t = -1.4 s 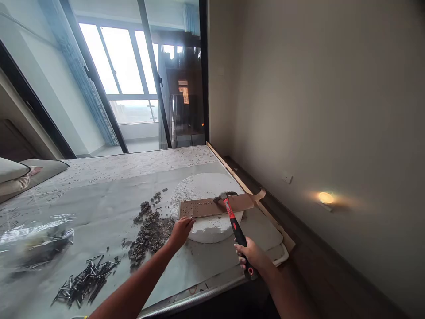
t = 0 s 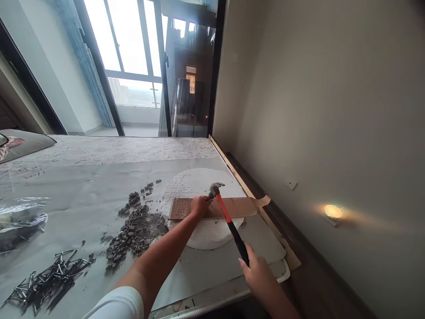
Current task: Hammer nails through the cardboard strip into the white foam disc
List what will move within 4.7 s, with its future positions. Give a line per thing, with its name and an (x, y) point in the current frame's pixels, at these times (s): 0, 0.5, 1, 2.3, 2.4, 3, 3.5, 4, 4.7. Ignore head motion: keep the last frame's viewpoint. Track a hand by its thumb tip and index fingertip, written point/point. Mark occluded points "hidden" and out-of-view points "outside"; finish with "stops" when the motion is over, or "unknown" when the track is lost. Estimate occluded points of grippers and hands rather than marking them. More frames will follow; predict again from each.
left hand: (213, 199)/(210, 203) (213, 200)/(210, 204) (212, 201)/(211, 205) (210, 204)/(210, 208) (210, 204)/(210, 208) (211, 201)/(211, 207) (212, 201)/(210, 207) (211, 202)/(211, 206) (203, 197)/(207, 194)

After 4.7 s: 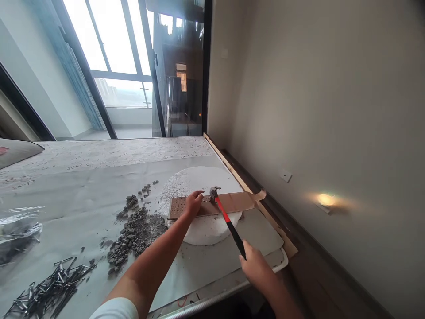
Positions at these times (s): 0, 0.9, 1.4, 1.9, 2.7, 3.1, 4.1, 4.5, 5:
claw hammer with red and black handle: (229, 223) (231, 240) (229, 235) (237, 226) (237, 223) (237, 221) (231, 215) (225, 220) (228, 215)
metal nail: hidden hidden (148, 250) (202, 202) (212, 197) (212, 197) (212, 199) stops
left hand: (200, 196)/(204, 192) (139, 286)/(139, 286) (151, 251)/(152, 251) (202, 200)/(202, 201) (213, 193)/(212, 200) stops
right hand: (242, 256)/(238, 244) (226, 260)/(228, 259) (226, 255)/(230, 258) (235, 249)/(237, 248) (238, 247)/(240, 247) (237, 246)/(239, 246) (234, 247)/(236, 248) (231, 252)/(232, 251) (232, 250)/(232, 248)

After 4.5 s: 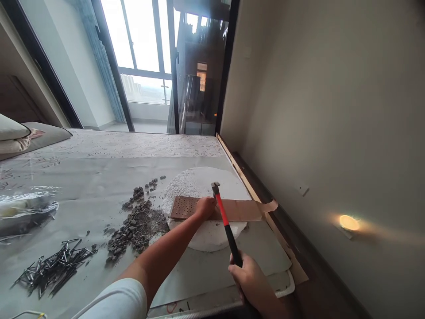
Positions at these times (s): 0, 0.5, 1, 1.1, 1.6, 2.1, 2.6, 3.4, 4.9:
claw hammer with red and black handle: (228, 229) (231, 224) (231, 224) (226, 228) (235, 225) (227, 230) (228, 230) (226, 239) (195, 269)
right hand: (229, 266)/(230, 264) (231, 264)/(231, 261) (230, 268)/(229, 262) (229, 269)/(228, 264) (231, 266)/(232, 262) (230, 268)/(230, 263) (231, 270)/(231, 265) (227, 278)/(226, 273) unknown

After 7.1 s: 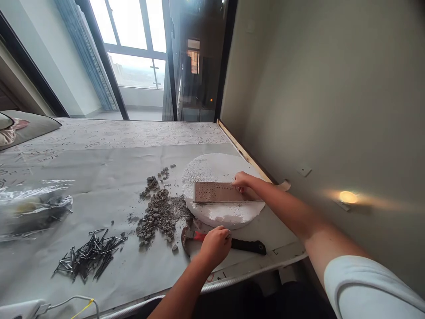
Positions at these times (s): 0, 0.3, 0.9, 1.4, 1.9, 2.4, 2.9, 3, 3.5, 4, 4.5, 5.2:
handful of metal nails: hidden hidden hidden hidden hidden (217, 236) (215, 232) (215, 231) (212, 228) stops
left hand: (228, 238)/(230, 246) (225, 235)/(230, 237) (225, 230)/(229, 224) (220, 232)/(223, 224) (221, 232)/(224, 226) (220, 230)/(222, 224) (219, 226)/(217, 219) (217, 224)/(216, 218) (214, 219)/(216, 220) stops
right hand: (234, 189)/(237, 190) (233, 183)/(235, 185) (229, 201)/(229, 203) (236, 191)/(234, 192) (235, 192)/(232, 193) (232, 189)/(231, 188) (234, 182)/(231, 181) (232, 180)/(230, 180) (216, 218)/(215, 217) (232, 191)/(230, 191) (233, 192)/(230, 191) (230, 191)/(229, 191)

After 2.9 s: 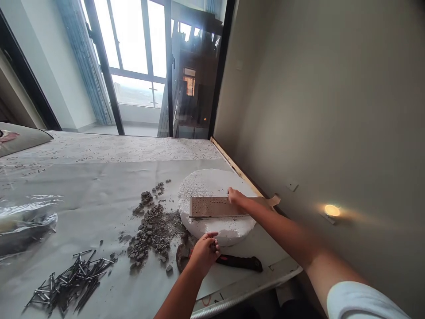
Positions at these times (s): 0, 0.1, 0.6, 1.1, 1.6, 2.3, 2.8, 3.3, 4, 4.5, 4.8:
left hand: (217, 241)/(216, 234) (216, 239)/(215, 233) (213, 234)/(215, 235) (212, 234)/(214, 233) stops
right hand: (231, 197)/(228, 196) (229, 195)/(227, 195) (215, 232)/(213, 232) (229, 206)/(227, 206) (230, 207)/(227, 206) (227, 205)/(227, 206) (223, 205)/(223, 201) (223, 195)/(221, 195) (224, 202)/(223, 204) (224, 205)/(223, 205) (222, 202)/(223, 202)

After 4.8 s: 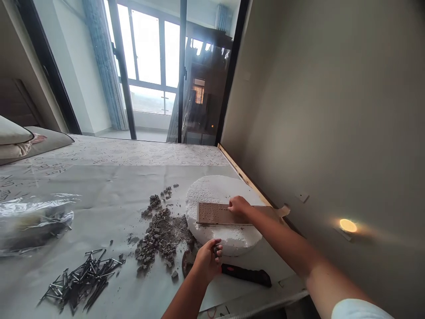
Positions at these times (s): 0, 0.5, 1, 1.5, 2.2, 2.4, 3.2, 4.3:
right hand: (230, 208)/(231, 208) (229, 203)/(226, 204) (223, 216)/(221, 216) (231, 213)/(229, 213) (221, 235)/(221, 238) (219, 229)/(219, 230) (229, 211)/(227, 212) (217, 227)/(215, 229)

